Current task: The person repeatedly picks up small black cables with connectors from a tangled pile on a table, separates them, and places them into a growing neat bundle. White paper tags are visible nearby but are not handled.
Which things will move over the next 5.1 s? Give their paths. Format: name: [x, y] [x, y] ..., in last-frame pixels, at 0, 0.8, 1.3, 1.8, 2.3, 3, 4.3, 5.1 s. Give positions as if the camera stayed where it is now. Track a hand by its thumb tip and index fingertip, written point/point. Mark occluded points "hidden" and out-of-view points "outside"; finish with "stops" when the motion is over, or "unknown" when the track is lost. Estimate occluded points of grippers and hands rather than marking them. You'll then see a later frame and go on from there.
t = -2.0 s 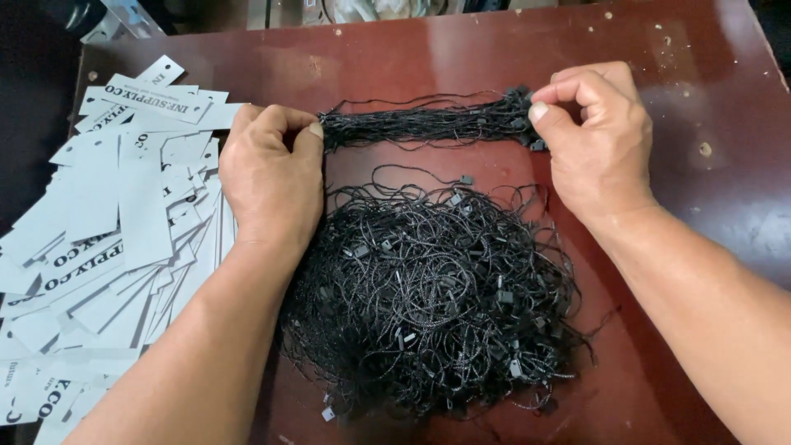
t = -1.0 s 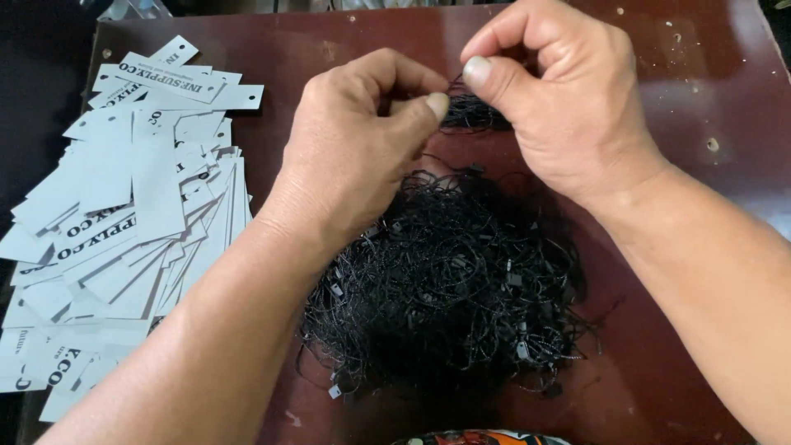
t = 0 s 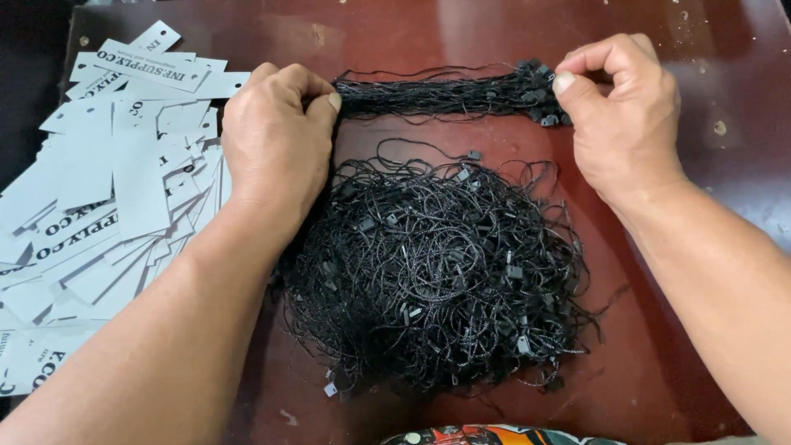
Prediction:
straight bundle of black cords: [445, 95] [445, 95] [445, 95] [445, 95] [445, 95] [451, 97] [463, 76] [439, 82]
left hand: [329, 95]/[328, 99] [326, 100]/[329, 101] [285, 96]/[299, 76] [321, 174]/[325, 144] [433, 145]/[398, 32] [480, 140]/[448, 38] [443, 107]/[414, 84] [374, 96]/[352, 89]
right hand: [565, 81]/[564, 78] [559, 85]/[552, 88] [612, 74]/[608, 58] [594, 118]/[590, 100] [515, 120]/[527, 26] [512, 127]/[531, 43] [512, 105]/[517, 56] [519, 98]/[517, 66]

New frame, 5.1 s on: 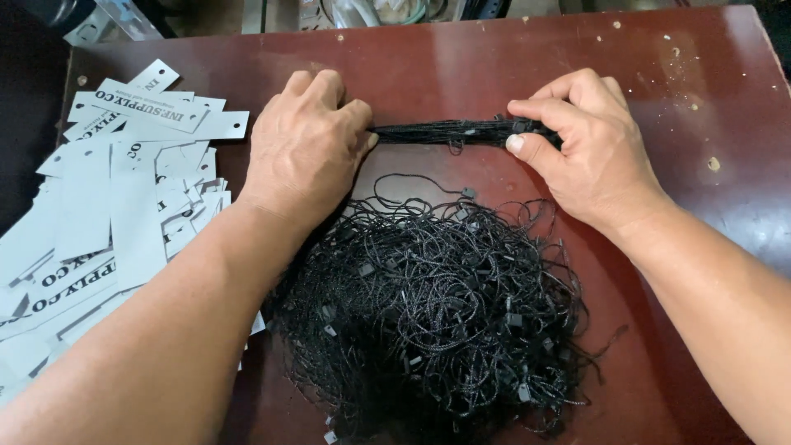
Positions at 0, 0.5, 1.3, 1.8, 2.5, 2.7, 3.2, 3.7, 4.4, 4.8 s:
straight bundle of black cords: [439, 132] [435, 135] [435, 158] [435, 158] [435, 158] [431, 153] [449, 155] [442, 151] stops
left hand: [373, 134]/[352, 127] [389, 143]/[362, 108] [400, 192]/[376, 132] [380, 236]/[354, 186] [387, 216]/[356, 167] [393, 181]/[364, 132] [384, 186]/[365, 136] [380, 187]/[361, 136] stops
right hand: [517, 138]/[515, 107] [519, 141]/[517, 100] [580, 119]/[574, 87] [602, 143]/[591, 130] [529, 142]/[518, 132] [524, 146]/[521, 145] [565, 123]/[561, 125] [542, 124]/[533, 124] [566, 154]/[536, 167] [555, 120]/[524, 101]

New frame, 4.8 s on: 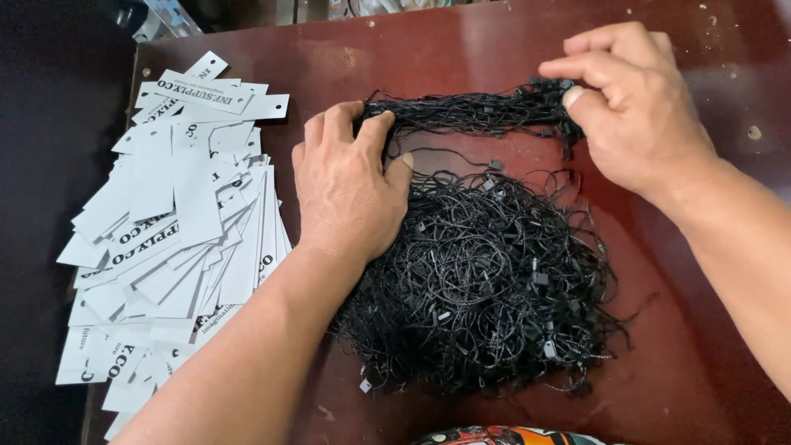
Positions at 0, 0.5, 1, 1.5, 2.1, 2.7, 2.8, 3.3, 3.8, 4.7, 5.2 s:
left hand: [405, 156]/[388, 116] [403, 156]/[385, 116] [434, 140]/[405, 83] [424, 127]/[399, 86] [413, 128]/[394, 84] [403, 129]/[390, 84] [403, 132]/[391, 88] [402, 140]/[390, 94] [402, 141]/[393, 97] [429, 129]/[414, 99] [422, 120]/[404, 110]
right hand: [580, 91]/[549, 73] [572, 79]/[539, 84] [550, 131]/[546, 52] [549, 136]/[544, 66] [577, 157]/[579, 64] [582, 142]/[600, 154] [563, 151]/[585, 162] [599, 132]/[590, 138] [591, 132]/[569, 111] [541, 121]/[531, 77] [536, 117]/[525, 78]

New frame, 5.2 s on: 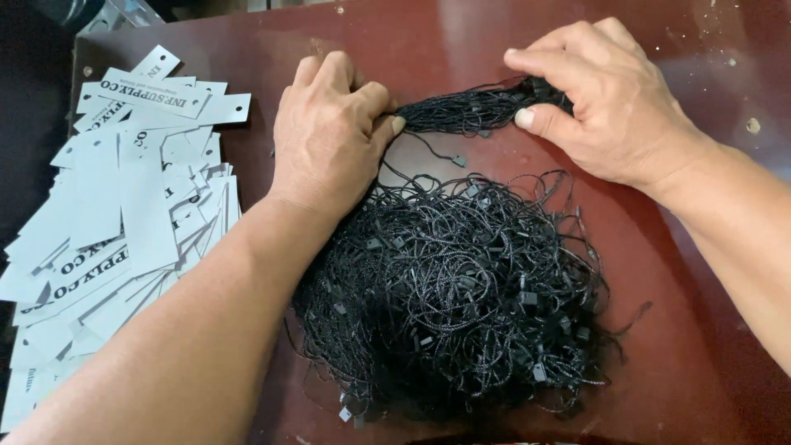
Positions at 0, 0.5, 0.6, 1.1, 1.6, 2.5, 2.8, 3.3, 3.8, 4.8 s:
straight bundle of black cords: [457, 110] [454, 107] [452, 107] [445, 99] [439, 105] [440, 100] [441, 101] [453, 101] stops
left hand: [400, 119]/[379, 108] [391, 115]/[366, 114] [387, 114]/[363, 114] [361, 109]/[346, 110] [351, 116]/[338, 113] [341, 80]/[346, 67] [385, 98]/[369, 58] [420, 206]/[406, 172] [409, 204]/[396, 176] [398, 177]/[396, 163]
right hand: [522, 113]/[509, 71] [523, 97]/[516, 75] [524, 96]/[517, 76] [526, 86]/[516, 65] [527, 94]/[518, 65] [530, 92]/[524, 67] [530, 93]/[524, 67] [578, 65]/[580, 13] [611, 120]/[602, 73] [477, 178]/[444, 157]

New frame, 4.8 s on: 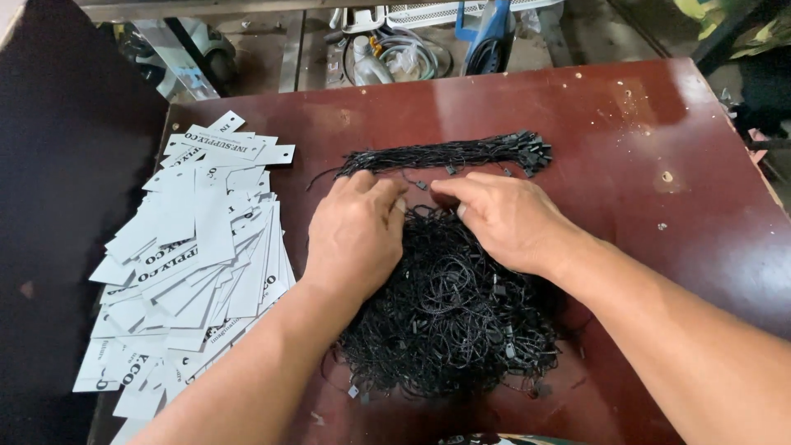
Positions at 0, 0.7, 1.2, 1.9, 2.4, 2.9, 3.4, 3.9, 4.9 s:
single black cord with connector: [404, 177] [409, 198] [413, 201] [457, 136] [445, 181] [451, 190] [454, 149] [451, 151] hidden
left hand: [401, 207]/[400, 198] [399, 196]/[393, 196] [403, 191]/[394, 191] [448, 125]/[441, 120] [385, 207]/[386, 215] [379, 203]/[373, 216] [369, 163]/[369, 173] [370, 161]/[370, 162] [430, 246]/[412, 237]
right hand: [461, 208]/[436, 194] [514, 155]/[497, 141] [551, 139]/[537, 125] [455, 108]/[446, 126] [510, 145]/[504, 149] [527, 175]/[525, 176] [548, 138]/[547, 144] [540, 143]/[535, 139] [521, 235]/[511, 229]

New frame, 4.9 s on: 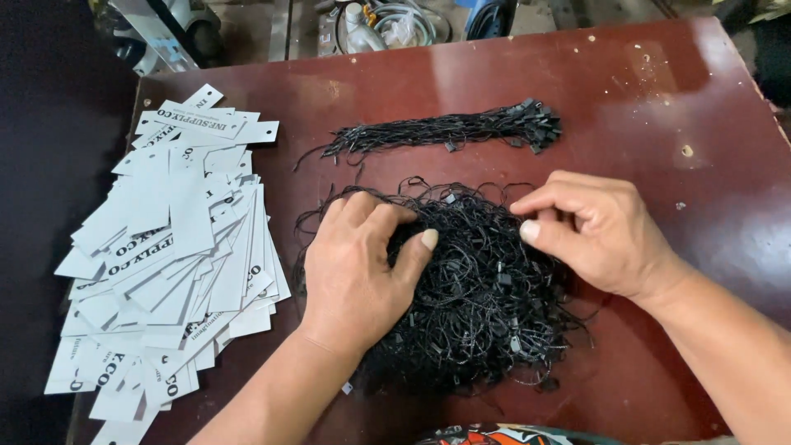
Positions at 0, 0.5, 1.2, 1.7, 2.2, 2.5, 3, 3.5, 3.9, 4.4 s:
right hand: [529, 219]/[519, 213] [541, 262]/[534, 249] [535, 285]/[539, 261] [538, 278]/[540, 261] [537, 279]/[540, 263] [537, 277]/[540, 262] [537, 278]/[542, 263] [535, 280]/[541, 263] [528, 281]/[543, 269] [543, 262]/[547, 254]

